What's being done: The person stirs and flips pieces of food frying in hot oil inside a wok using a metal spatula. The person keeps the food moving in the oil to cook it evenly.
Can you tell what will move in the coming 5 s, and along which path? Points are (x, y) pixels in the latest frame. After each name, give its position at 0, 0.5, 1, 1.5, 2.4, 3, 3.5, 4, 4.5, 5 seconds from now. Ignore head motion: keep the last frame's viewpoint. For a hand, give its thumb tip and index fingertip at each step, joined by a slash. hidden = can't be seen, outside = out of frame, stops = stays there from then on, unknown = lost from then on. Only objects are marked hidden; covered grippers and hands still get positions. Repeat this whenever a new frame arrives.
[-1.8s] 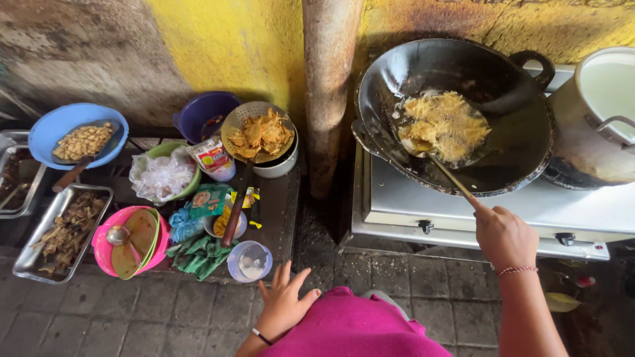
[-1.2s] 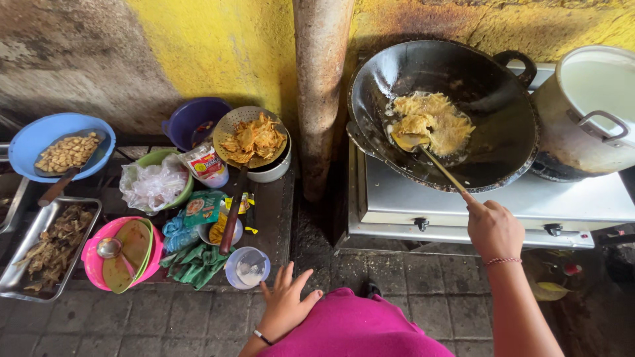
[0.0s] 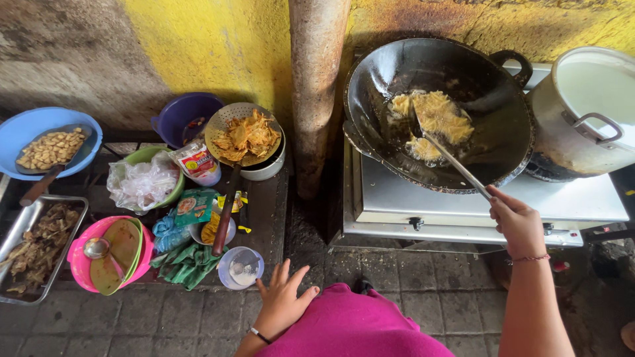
long-handled metal spatula: (452, 161) (460, 158) (466, 157) (458, 161) (507, 168) (482, 168) (466, 172) (462, 170) (468, 169) (468, 169)
left hand: (317, 291)/(305, 268) (319, 291)/(307, 268) (316, 292)/(305, 270) (313, 294)/(301, 272) (312, 295)/(300, 273) (306, 294)/(297, 270) (300, 297)/(290, 273) (329, 304)/(312, 281) (376, 295)/(359, 270) (363, 258)/(376, 241)
right hand: (493, 200)/(489, 189) (505, 201)/(501, 190) (509, 199)/(505, 188) (498, 201)/(494, 191) (546, 214)/(549, 205) (522, 179)/(514, 176) (487, 205)/(485, 189) (496, 205)/(493, 203) (477, 198)/(476, 220) (380, 274)/(366, 264)

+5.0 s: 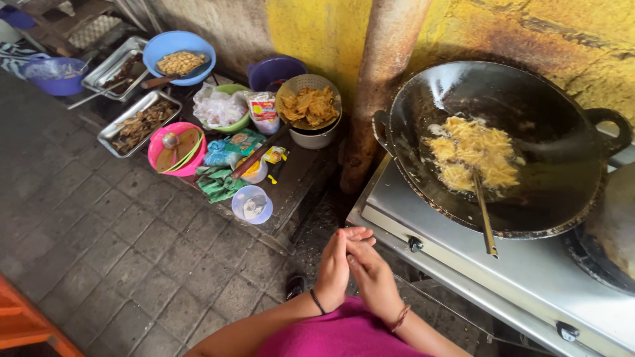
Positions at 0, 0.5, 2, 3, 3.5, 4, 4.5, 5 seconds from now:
long-handled metal spatula: (481, 202) (481, 202) (509, 179) (548, 200) (532, 210) (471, 199) (495, 221) (505, 225)
batch of golden fritters: (472, 153) (472, 153) (476, 147) (474, 150) (470, 154) (479, 153) (487, 155) (476, 151)
left hand: (339, 233)/(363, 230) (342, 239)/(362, 224) (314, 274)/(312, 256) (340, 289)/(339, 268) (347, 294)/(345, 272) (366, 296)/(366, 264) (358, 298)/(356, 272) (356, 298)/(354, 273)
right hand: (351, 260)/(344, 245) (352, 296)/(353, 241) (533, 205)/(537, 206) (596, 261)/(588, 254) (566, 274)/(564, 267) (514, 248)/(507, 243) (543, 278)/(534, 270) (548, 277)/(541, 269)

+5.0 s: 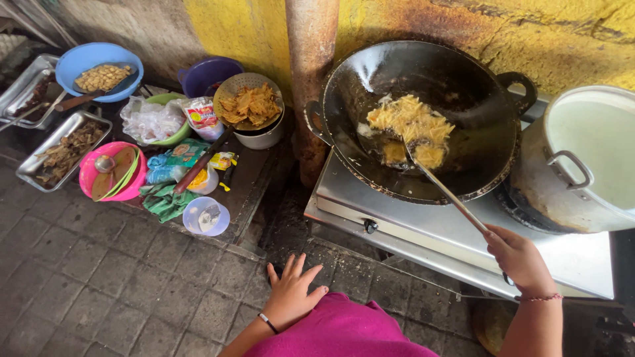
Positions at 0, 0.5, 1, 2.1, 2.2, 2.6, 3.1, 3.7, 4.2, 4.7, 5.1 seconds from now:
long-handled metal spatula: (447, 193) (446, 188) (446, 195) (443, 187) (449, 186) (459, 191) (444, 180) (450, 183) (447, 192) (432, 188) (423, 190)
left hand: (324, 291)/(319, 266) (321, 291)/(314, 269) (324, 291)/(318, 268) (323, 290)/(317, 268) (323, 290)/(316, 268) (323, 290)/(316, 268) (322, 289)/(315, 267) (322, 288)/(314, 266) (322, 290)/(315, 267) (296, 282)/(291, 259) (254, 282)/(252, 260)
right hand: (490, 234)/(484, 228) (492, 231)/(486, 227) (490, 237)/(488, 229) (493, 225)/(494, 215) (498, 223)/(497, 215) (508, 227)/(505, 220) (485, 213)/(480, 208) (496, 233)/(489, 218) (490, 241)/(487, 227) (464, 239)/(469, 226) (444, 236)/(453, 224)

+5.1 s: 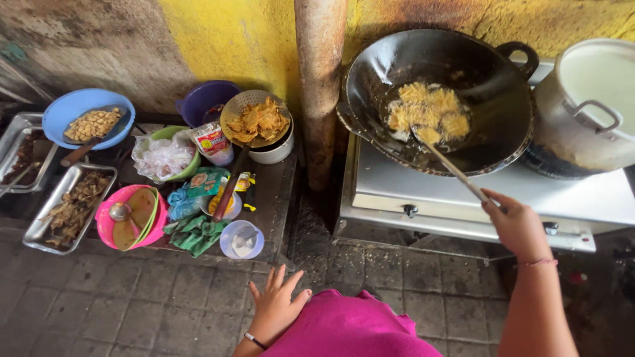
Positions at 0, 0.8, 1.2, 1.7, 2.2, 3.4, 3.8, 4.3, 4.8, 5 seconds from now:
long-handled metal spatula: (451, 168) (471, 156) (456, 157) (478, 162) (469, 167) (460, 157) (445, 154) (432, 149) (430, 143) (430, 144)
left hand: (308, 294)/(299, 273) (309, 287)/(301, 266) (310, 282)/(302, 262) (312, 280)/(304, 260) (309, 285)/(301, 266) (331, 278)/(323, 243) (332, 286)/(325, 251) (323, 286)/(314, 256) stops
right hand: (484, 204)/(487, 193) (507, 194)/(507, 184) (495, 190)/(492, 179) (518, 200)/(518, 191) (508, 209)/(508, 194) (520, 166)/(517, 156) (490, 172)/(488, 159) (464, 178)/(464, 165) stops

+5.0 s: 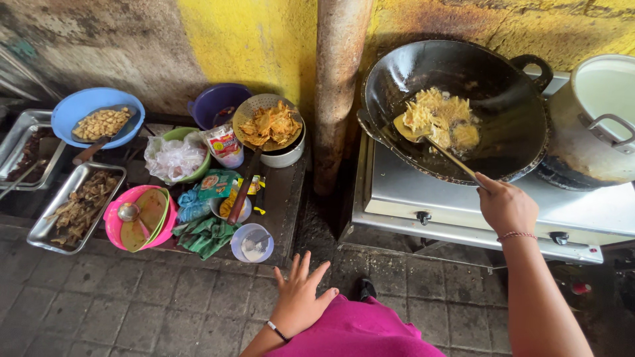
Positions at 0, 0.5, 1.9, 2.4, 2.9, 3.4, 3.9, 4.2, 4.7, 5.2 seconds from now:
long-handled metal spatula: (443, 152) (443, 159) (476, 186) (508, 181) (511, 171) (497, 163) (473, 162) (484, 160) (464, 154) (467, 153)
left hand: (336, 292)/(326, 263) (336, 294)/(326, 266) (330, 299)/(323, 272) (330, 306)/(322, 280) (368, 299)/(355, 274) (376, 302)/(362, 279) (379, 299)/(364, 278) (384, 297)/(369, 276) (386, 294)/(370, 273) (385, 291)/(369, 272)
right hand: (479, 188)/(477, 174) (475, 190)/(477, 176) (478, 239)/(469, 228) (512, 248)/(507, 238) (536, 219)/(538, 200) (525, 206)/(525, 190) (507, 200)/(504, 183) (520, 203)/(518, 186) (505, 196)/(501, 178) (504, 190)/(501, 174)

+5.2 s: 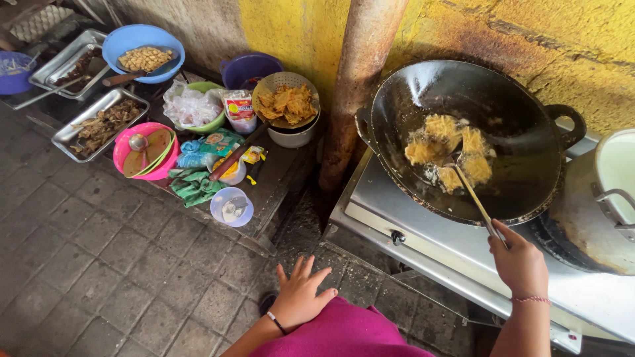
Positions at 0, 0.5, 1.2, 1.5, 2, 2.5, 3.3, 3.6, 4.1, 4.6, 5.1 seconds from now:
long-handled metal spatula: (468, 187) (488, 176) (460, 182) (457, 195) (464, 182) (446, 175) (461, 200) (459, 197) (457, 198) stops
batch of golden fritters: (449, 149) (442, 153) (451, 152) (448, 147) (446, 143) (447, 147) (443, 140) stops
left hand: (335, 292)/(328, 269) (329, 291)/(323, 268) (283, 247)/(285, 225) (275, 242)/(281, 223) (277, 238)/(282, 219) stops
right hand: (492, 237)/(496, 220) (508, 237)/(514, 219) (465, 244)/(469, 229) (452, 261)/(462, 248) (460, 233)/(475, 221) (448, 221)/(461, 210) (458, 250)/(473, 241) stops

